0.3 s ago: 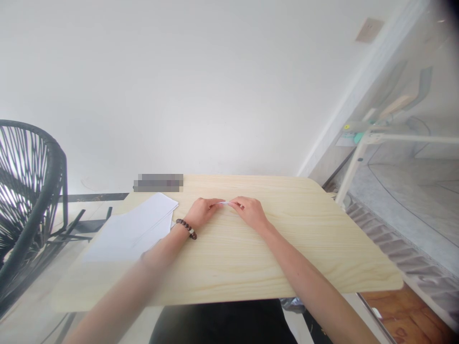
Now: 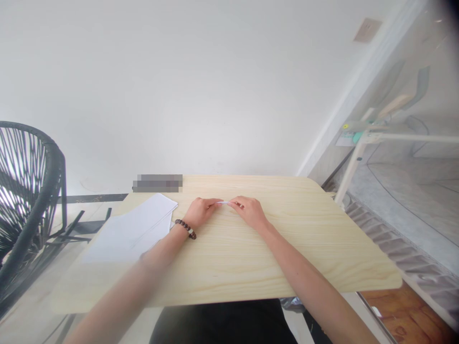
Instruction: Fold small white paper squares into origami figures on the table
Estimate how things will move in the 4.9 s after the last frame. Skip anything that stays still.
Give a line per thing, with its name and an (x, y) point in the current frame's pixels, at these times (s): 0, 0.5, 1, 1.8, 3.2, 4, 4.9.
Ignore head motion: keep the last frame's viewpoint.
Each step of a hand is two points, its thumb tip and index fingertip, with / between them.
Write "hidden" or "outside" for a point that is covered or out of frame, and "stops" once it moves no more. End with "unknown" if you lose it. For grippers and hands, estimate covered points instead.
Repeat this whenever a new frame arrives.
right hand: (232, 204)/(230, 205) (233, 201)/(231, 202) (235, 200)/(232, 200) (233, 204)/(228, 198) (229, 210)/(230, 215) stops

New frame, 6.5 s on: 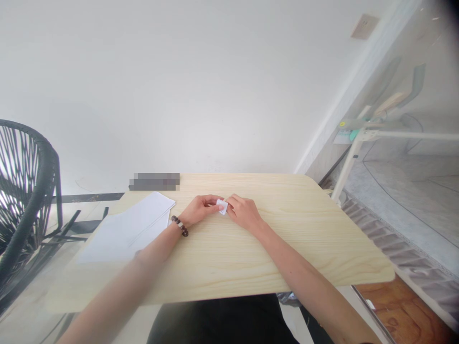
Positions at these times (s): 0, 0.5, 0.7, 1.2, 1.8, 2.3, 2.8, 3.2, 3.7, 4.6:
left hand: (222, 207)/(225, 203) (220, 202)/(226, 199) (221, 204)/(226, 200) (220, 204)/(226, 201) (221, 201)/(225, 202) (220, 201)/(224, 202) (219, 199)/(222, 202) (219, 196)/(222, 198) (219, 199)/(222, 202) (221, 204)/(223, 207)

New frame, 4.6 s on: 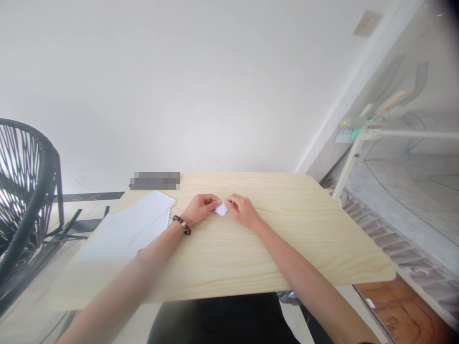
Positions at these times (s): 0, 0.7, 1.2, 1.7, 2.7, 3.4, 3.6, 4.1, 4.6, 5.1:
small folded white origami paper: (222, 208) (222, 209) (222, 205) stops
right hand: (228, 203)/(227, 208) (226, 205)/(227, 209) (227, 202)/(226, 203) (228, 199)/(226, 202) (228, 200)/(226, 202) (229, 198)/(227, 198) (229, 199)/(225, 200) stops

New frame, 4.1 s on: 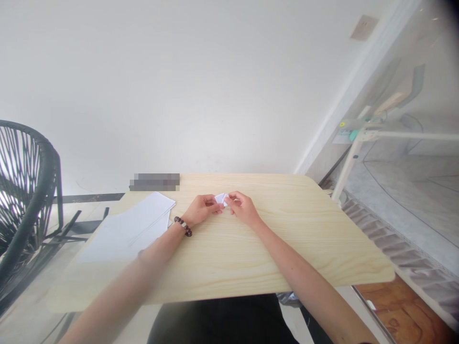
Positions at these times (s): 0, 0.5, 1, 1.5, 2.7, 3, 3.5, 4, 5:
left hand: (223, 206)/(222, 209) (220, 200)/(222, 203) (222, 204)/(223, 203) (194, 186)/(194, 183) (140, 191)/(141, 180) (143, 192)/(143, 179) (145, 191)/(145, 180) (146, 190)/(146, 181) (147, 191)/(152, 184)

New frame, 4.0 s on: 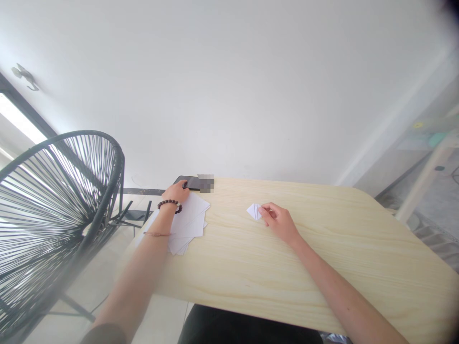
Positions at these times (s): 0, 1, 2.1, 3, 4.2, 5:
left hand: (186, 190)/(186, 181) (187, 190)/(191, 184) (258, 214)/(256, 214) (255, 209)/(256, 213) (258, 220)/(255, 219) (255, 209)/(256, 212)

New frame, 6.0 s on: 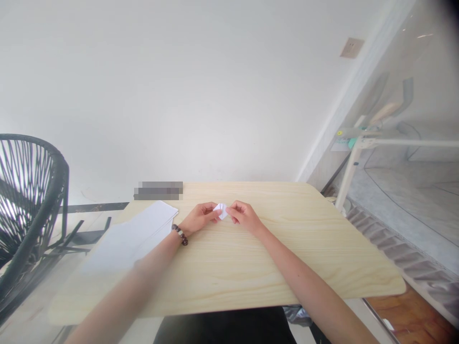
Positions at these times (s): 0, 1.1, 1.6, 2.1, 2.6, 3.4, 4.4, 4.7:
left hand: (221, 212)/(223, 214) (219, 211)/(220, 216) (221, 213)/(222, 213) (221, 215)/(221, 211) (222, 217)/(219, 217) (220, 209)/(222, 209) (219, 209)/(221, 210) (216, 203)/(218, 204)
right hand: (229, 211)/(232, 216) (229, 209)/(228, 215) (227, 211)/(228, 216) (228, 210)/(228, 215) (228, 210)/(227, 213) (226, 209)/(224, 211) (226, 209)/(224, 210) (230, 205)/(228, 206)

